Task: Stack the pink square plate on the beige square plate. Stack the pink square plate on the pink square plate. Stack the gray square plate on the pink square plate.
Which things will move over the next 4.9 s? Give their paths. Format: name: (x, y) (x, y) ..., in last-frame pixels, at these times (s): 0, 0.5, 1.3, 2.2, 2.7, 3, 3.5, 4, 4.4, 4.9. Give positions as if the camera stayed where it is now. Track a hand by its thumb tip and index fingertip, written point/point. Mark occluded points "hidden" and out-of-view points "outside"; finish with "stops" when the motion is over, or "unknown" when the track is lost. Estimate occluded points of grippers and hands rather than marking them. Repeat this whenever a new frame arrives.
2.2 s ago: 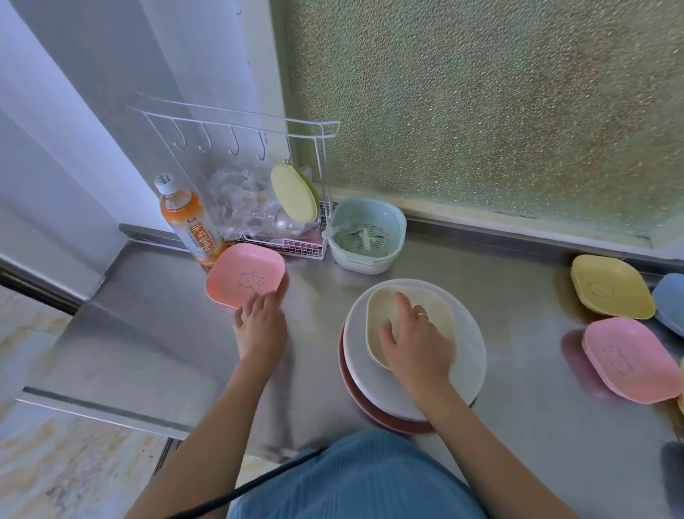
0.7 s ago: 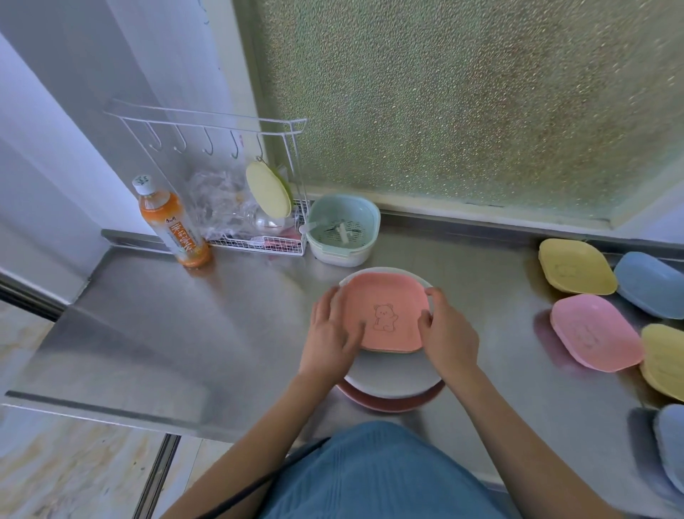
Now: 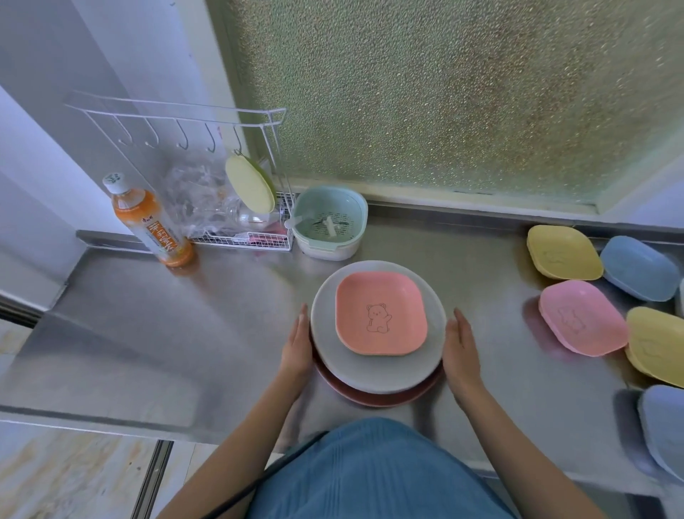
pink square plate: (381, 312) (457, 307) (638, 329) (638, 329) hidden hidden hidden hidden hidden hidden
pink square plate: (582, 318) (582, 318) (587, 315) (517, 300) (501, 304) (493, 306) (497, 311) stops
gray square plate: (665, 428) (665, 428) (665, 428) (665, 428) (665, 428) (665, 428) (665, 428) (640, 419) (596, 308) (515, 307)
stack of white and red round plates: (377, 334) (445, 329) (492, 332) stops
left hand: (306, 311)/(314, 306) (380, 306)/(388, 314) (429, 320)/(439, 322) (472, 305)/(458, 288) (465, 286)/(448, 263) (454, 300)/(452, 269) (452, 303)/(449, 274) (458, 307)/(446, 280) (454, 311)/(444, 282) (463, 299)/(466, 287)
right hand: (450, 320)/(444, 306) (515, 323)/(498, 305) (572, 341)/(562, 337) (548, 342)/(536, 337) (546, 298)/(553, 271) (532, 305)/(534, 274) (618, 380)/(653, 386) (605, 384)/(599, 372) (585, 323)/(577, 289) (505, 363)/(489, 336)

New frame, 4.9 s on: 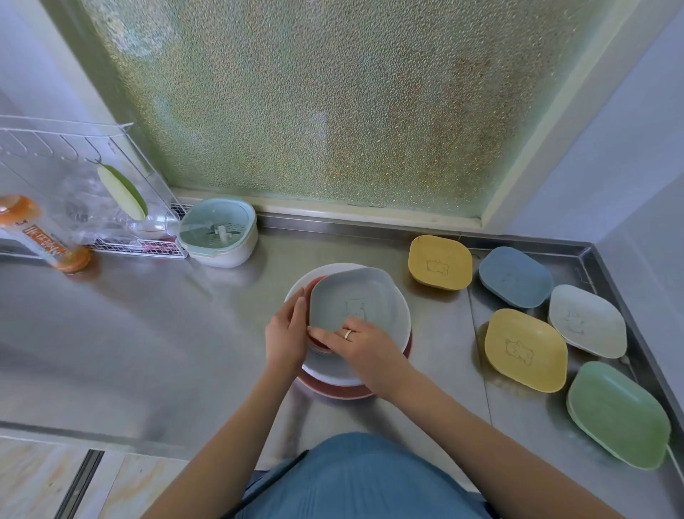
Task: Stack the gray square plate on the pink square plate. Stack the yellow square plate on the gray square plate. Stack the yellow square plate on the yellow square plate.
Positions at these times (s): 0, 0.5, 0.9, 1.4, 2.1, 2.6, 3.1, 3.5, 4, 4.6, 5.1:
gray square plate: (356, 306) (343, 310) (343, 310) (382, 305) (385, 310) (385, 310) hidden hidden hidden hidden hidden
yellow square plate: (440, 262) (440, 262) (440, 262) (440, 262) (446, 265) (408, 258) (391, 297) (390, 300) (390, 300) (390, 300) hidden
yellow square plate: (526, 350) (526, 350) (526, 350) (526, 350) (526, 350) (526, 350) (526, 350) (526, 350) (523, 349) (456, 275) (389, 299)
stack of white and red round plates: (347, 333) (347, 333) (347, 333) (378, 325) (385, 323) stops
left hand: (299, 297)/(310, 287) (303, 301)/(299, 279) (286, 302)/(272, 286) (320, 308)/(327, 301) (328, 305)/(332, 296) (329, 304)/(327, 298) (356, 288)/(340, 268) (350, 295)/(340, 272) (343, 307)/(340, 290) (342, 310)/(341, 291) (340, 299)/(337, 288)
right hand: (335, 359)/(310, 330) (372, 296)/(385, 266) (383, 301)/(394, 277) (433, 305)/(441, 295) (457, 294)/(450, 300) (438, 296)/(428, 295) (410, 333)/(403, 332) (440, 320)/(442, 300) (498, 369)/(492, 362) (471, 319)/(463, 317) (444, 323)/(429, 325)

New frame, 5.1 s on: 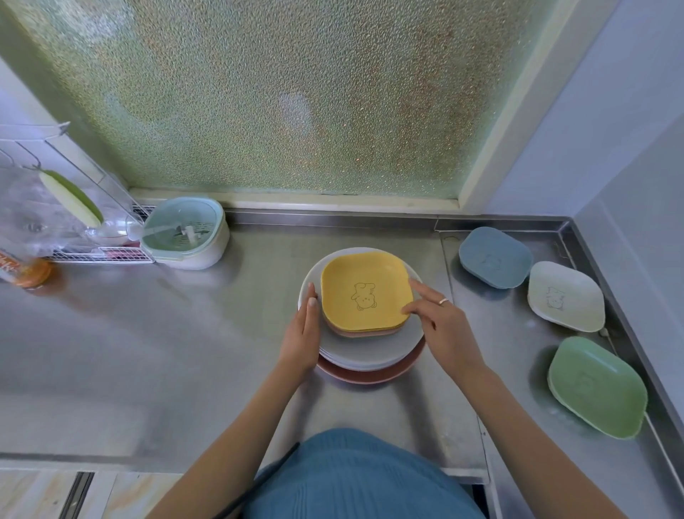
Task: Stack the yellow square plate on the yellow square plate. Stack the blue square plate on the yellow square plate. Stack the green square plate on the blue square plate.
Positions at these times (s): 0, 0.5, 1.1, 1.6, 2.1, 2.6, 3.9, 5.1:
blue square plate: (495, 257) (495, 257) (495, 257) (475, 271) (415, 238) (367, 289) (364, 290) hidden
green square plate: (597, 387) (597, 387) (597, 387) (597, 387) (597, 387) (597, 387) (594, 384) (360, 286)
left hand: (313, 297)/(312, 284) (325, 295)/(316, 267) (329, 295)/(317, 267) (327, 296)/(317, 269) (328, 296)/(318, 270) (323, 285)/(329, 270) (318, 293)/(324, 274) (318, 294)/(332, 287)
right hand: (421, 313)/(406, 315) (404, 298)/(397, 274) (464, 278)/(473, 258) (466, 295)/(459, 295) (411, 281)/(405, 278) (360, 323)/(355, 323) (538, 382)/(549, 361) (395, 329)/(377, 316)

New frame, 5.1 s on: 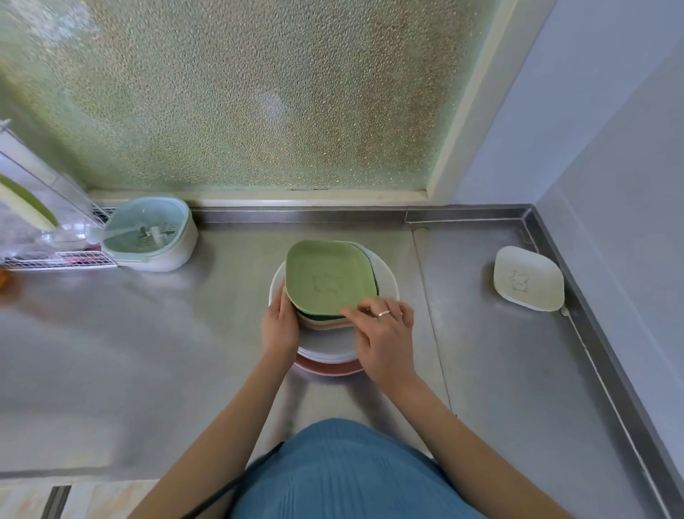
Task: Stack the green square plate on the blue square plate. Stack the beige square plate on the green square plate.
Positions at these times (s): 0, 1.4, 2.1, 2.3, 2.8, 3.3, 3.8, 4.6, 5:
beige square plate: (528, 278) (530, 274) (428, 250) (369, 250) (331, 267) (333, 276) stops
left hand: (287, 289)/(301, 281) (293, 272)/(300, 261) (298, 275)/(301, 262) (296, 274)/(298, 260) (294, 276)/(305, 267) (289, 268)/(296, 251) (289, 263)/(294, 239) (292, 268)/(293, 239) (269, 292)/(266, 279)
right hand: (364, 319)/(346, 307) (481, 289)/(509, 264) (411, 274)/(411, 280) (351, 279)/(351, 285) (305, 302)/(312, 311) (369, 270)/(377, 247) (379, 270)/(376, 268) (376, 280)/(378, 243) (402, 289)/(396, 278)

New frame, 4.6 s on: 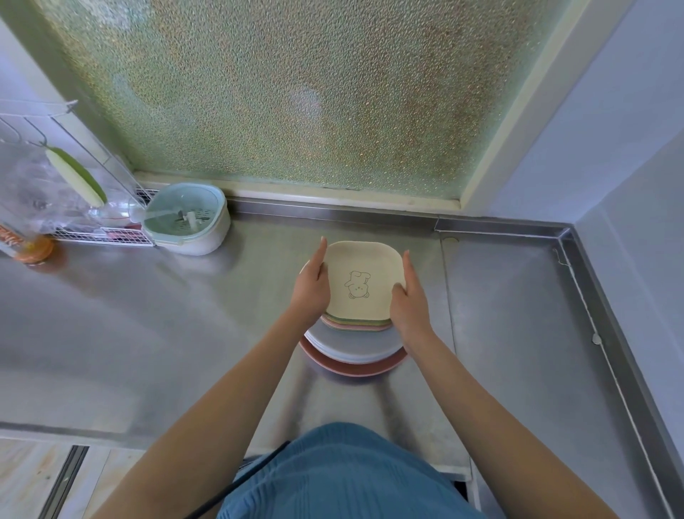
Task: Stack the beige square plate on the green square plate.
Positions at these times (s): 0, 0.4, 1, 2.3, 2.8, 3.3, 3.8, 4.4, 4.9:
beige square plate: (362, 280) (361, 281) (325, 271) (274, 225) (258, 220) (265, 220) (264, 220) (266, 223) (268, 225)
stack of white and red round plates: (355, 312) (355, 312) (326, 299) (266, 252) (245, 243) stops
left hand: (319, 264)/(323, 237) (294, 286)/(292, 273) (264, 286)/(265, 272) (209, 237)/(221, 236) (196, 217)/(211, 217) (201, 219)/(212, 228) (207, 235)/(224, 241) (214, 210)/(224, 217) (229, 205)/(233, 197)
right hand: (402, 286)/(408, 249) (427, 298)/(421, 285) (384, 294)/(378, 288) (320, 255)/(314, 251) (293, 246)/(313, 235) (310, 216)/(334, 217) (308, 217)/(318, 211) (296, 222)/(308, 215) (302, 228)/(306, 215)

